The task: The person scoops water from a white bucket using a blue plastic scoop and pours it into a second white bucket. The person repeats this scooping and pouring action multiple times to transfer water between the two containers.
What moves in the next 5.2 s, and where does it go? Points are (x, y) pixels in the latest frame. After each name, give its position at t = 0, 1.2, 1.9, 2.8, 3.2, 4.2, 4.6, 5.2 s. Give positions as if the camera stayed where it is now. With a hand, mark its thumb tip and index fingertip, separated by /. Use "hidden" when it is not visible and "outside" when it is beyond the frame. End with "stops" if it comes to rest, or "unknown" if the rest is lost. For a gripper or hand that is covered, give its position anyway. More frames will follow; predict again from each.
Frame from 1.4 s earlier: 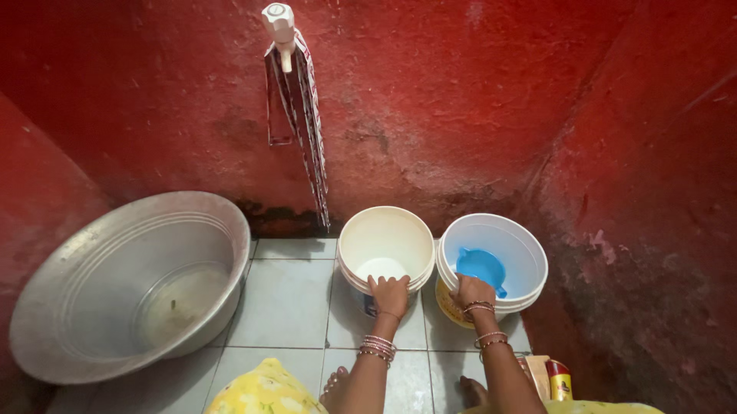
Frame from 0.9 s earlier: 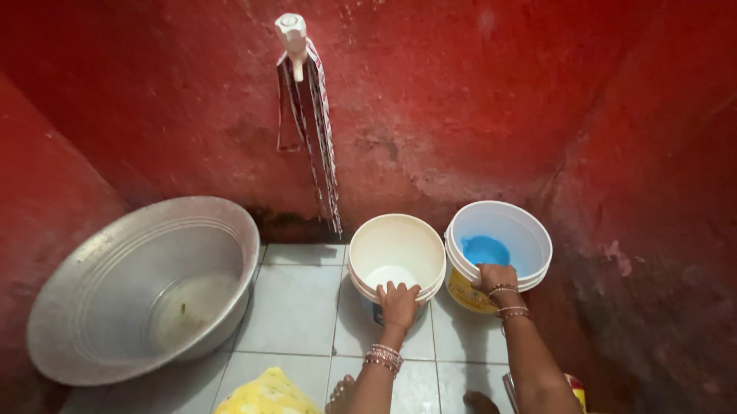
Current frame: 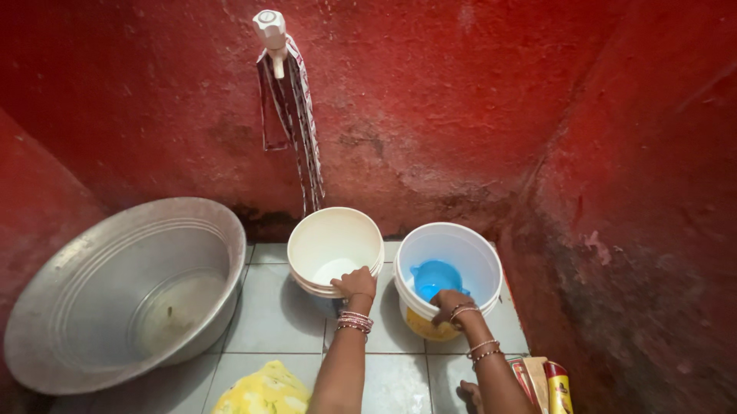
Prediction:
cream plastic bucket with blue label: (335, 258) (340, 264) (335, 263) (349, 275) (347, 276) (358, 277) (361, 300) (337, 277)
white plastic bucket with yellow label: (447, 278) (477, 251) (476, 250) (452, 286) (449, 286) (469, 273) (471, 311) (472, 307)
left hand: (371, 277)/(367, 279) (358, 283)/(359, 283) (371, 284)/(373, 275) (381, 296)/(380, 300) (380, 296)/(379, 299) (391, 304)/(390, 305) (405, 347)/(395, 330) (373, 288)/(372, 274)
right hand: (438, 329)/(434, 312) (454, 277)/(462, 270) (454, 277)/(463, 270) (458, 331)/(446, 314) (432, 316)/(414, 298) (452, 305)/(447, 294) (440, 341)/(441, 334) (431, 335)/(423, 315)

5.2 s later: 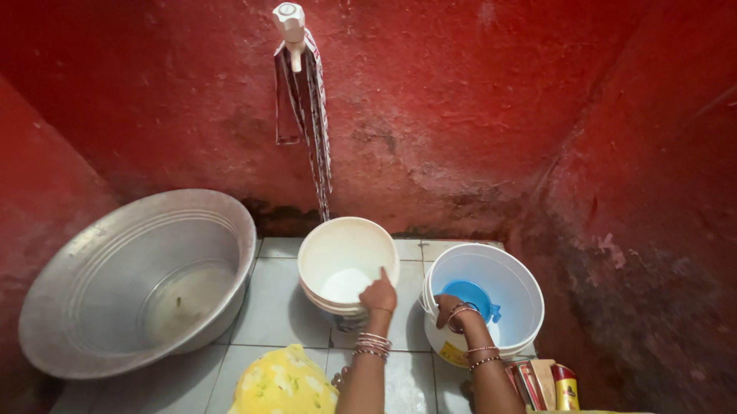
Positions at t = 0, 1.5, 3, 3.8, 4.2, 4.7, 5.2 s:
cream plastic bucket with blue label: (348, 269) (403, 292) (390, 311) (365, 275) (364, 273) (364, 272) (381, 272)
white plastic bucket with yellow label: (483, 304) (495, 252) (493, 252) (469, 306) (470, 299) (485, 252) (488, 245)
left hand: (383, 281)/(382, 267) (428, 340)/(436, 324) (427, 367)/(415, 355) (405, 296)/(400, 295) (406, 294)/(399, 294) (406, 294)/(400, 293) (426, 300)/(420, 292)
right hand: (440, 330)/(432, 310) (474, 277)/(474, 265) (470, 272)/(471, 262) (449, 349)/(441, 331) (437, 325)/(426, 304) (474, 267)/(465, 260) (473, 268)/(470, 264)

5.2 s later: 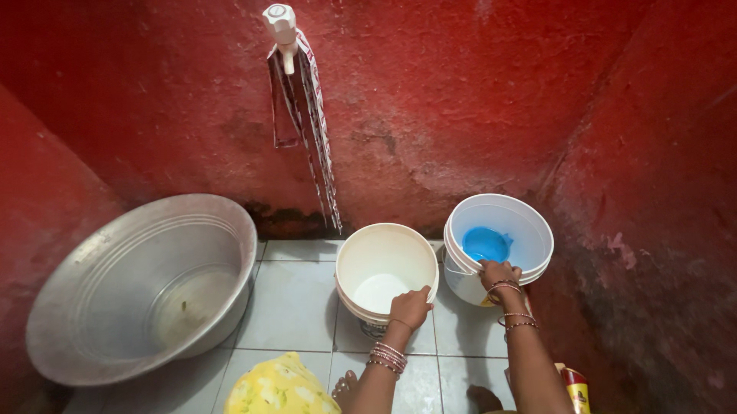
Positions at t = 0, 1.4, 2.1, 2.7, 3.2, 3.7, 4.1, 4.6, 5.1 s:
cream plastic bucket with blue label: (386, 277) (368, 285) (362, 304) (367, 258) (358, 297) (352, 308) (351, 305) (351, 300) (344, 303)
white plastic bucket with yellow label: (496, 247) (477, 270) (480, 298) (470, 253) (471, 294) (473, 309) stops
blue plastic scoop mug: (486, 245) (486, 245) (486, 245) (486, 245) (486, 245) (443, 311) (455, 247) (427, 223) (503, 232)
left hand: (432, 306)/(426, 297) (405, 309)/(400, 299) (421, 300)/(410, 276) (401, 271)/(411, 249) (414, 320)/(403, 313) (415, 304)/(402, 286) (415, 302)/(402, 286) (416, 310)/(425, 281) (427, 316)/(426, 301)
right hand: (481, 271)/(478, 267) (465, 306)/(461, 288) (435, 301)/(429, 279) (458, 277)/(436, 257) (453, 329)/(435, 313) (454, 315)/(464, 311) (466, 235)/(465, 230) (446, 229)/(442, 219) (531, 238)/(532, 225)

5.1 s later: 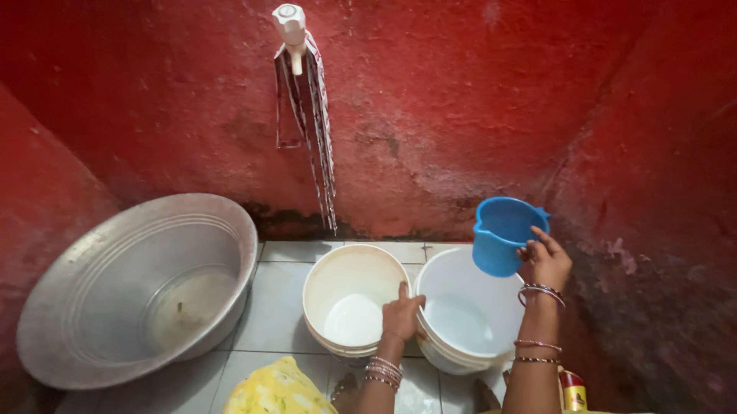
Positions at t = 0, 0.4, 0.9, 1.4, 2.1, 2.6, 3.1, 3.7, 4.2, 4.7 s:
white plastic bucket with yellow label: (471, 308) (424, 250) (434, 256) stops
blue plastic scoop mug: (506, 235) (510, 261) (483, 316) (488, 320) (427, 261) (431, 257) (420, 256) (456, 230) (458, 364) (450, 334)
left hand: (426, 317)/(425, 302) (407, 283)/(394, 264) (417, 290)/(403, 261) (415, 306)/(396, 273) (414, 308)/(395, 277) (412, 307)/(393, 274) (421, 291)/(418, 271) (442, 257)/(444, 237) (457, 333)/(457, 328) (444, 351)/(442, 348)
right hand: (531, 241)/(533, 227) (549, 277)/(548, 266) (493, 334)/(502, 325) (483, 316)/(491, 310) (447, 284)/(443, 277) (418, 268)/(417, 261) (419, 266)/(416, 265) (465, 253)/(455, 243) (475, 351)/(467, 343) (445, 381)/(436, 353)

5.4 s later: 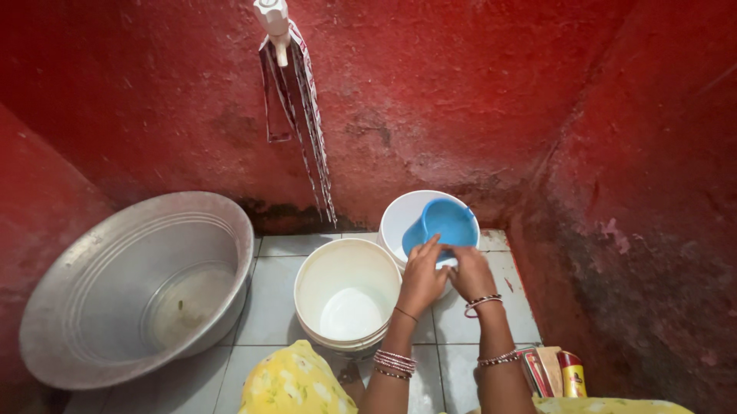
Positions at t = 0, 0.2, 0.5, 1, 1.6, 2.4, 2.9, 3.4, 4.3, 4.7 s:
blue plastic scoop mug: (442, 229) (429, 248) (424, 248) (429, 239) (474, 342) (454, 353) (359, 276) (354, 307) (469, 255) (472, 329)
left hand: (448, 267)/(446, 246) (425, 281)/(429, 265) (427, 284)/(429, 275) (424, 266)/(419, 238) (462, 301)/(463, 299) (447, 300)/(444, 301) (361, 273)/(358, 273) (369, 302)/(360, 287) (464, 271)/(460, 263) (469, 319)/(467, 304)
right hand: (446, 268)/(445, 246) (438, 284)/(434, 268) (435, 251)/(431, 242) (432, 248)/(423, 250) (476, 319)/(469, 314) (458, 320)/(455, 311) (377, 292)/(363, 274) (371, 310)/(370, 305) (474, 278)/(478, 263) (467, 327)/(466, 322)

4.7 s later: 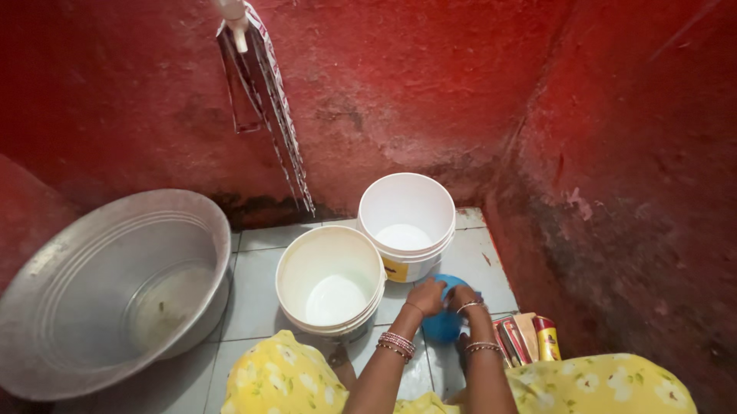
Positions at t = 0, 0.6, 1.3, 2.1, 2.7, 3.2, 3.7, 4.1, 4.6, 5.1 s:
cream plastic bucket with blue label: (329, 283) (337, 273) (360, 246) (359, 253) (363, 251) (289, 277) stops
white plastic bucket with yellow label: (407, 225) (407, 225) (407, 225) (407, 225) (461, 242) (460, 241) (456, 278) (452, 272) (386, 240) (389, 237)
blue plastic scoop mug: (446, 308) (440, 310) (433, 311) (432, 270) (421, 260) (421, 260) (421, 260) (418, 279) (355, 281) (400, 341)
left hand: (446, 300)/(445, 285) (399, 249)/(402, 242) (411, 254)/(418, 240) (416, 240)/(418, 228) (394, 265)/(395, 268) (359, 259)/(342, 239) (426, 278)/(416, 252) (410, 273)/(409, 253) (363, 254)/(363, 242) (371, 255)/(360, 255)
right hand: (446, 307)/(445, 303) (435, 338)/(431, 322) (434, 340)/(428, 315) (471, 269)/(463, 254) (444, 282)/(440, 272) (441, 281)/(438, 271) (432, 287)/(440, 284) (433, 269)/(447, 269) (455, 261)/(450, 259) (442, 320)/(436, 308)

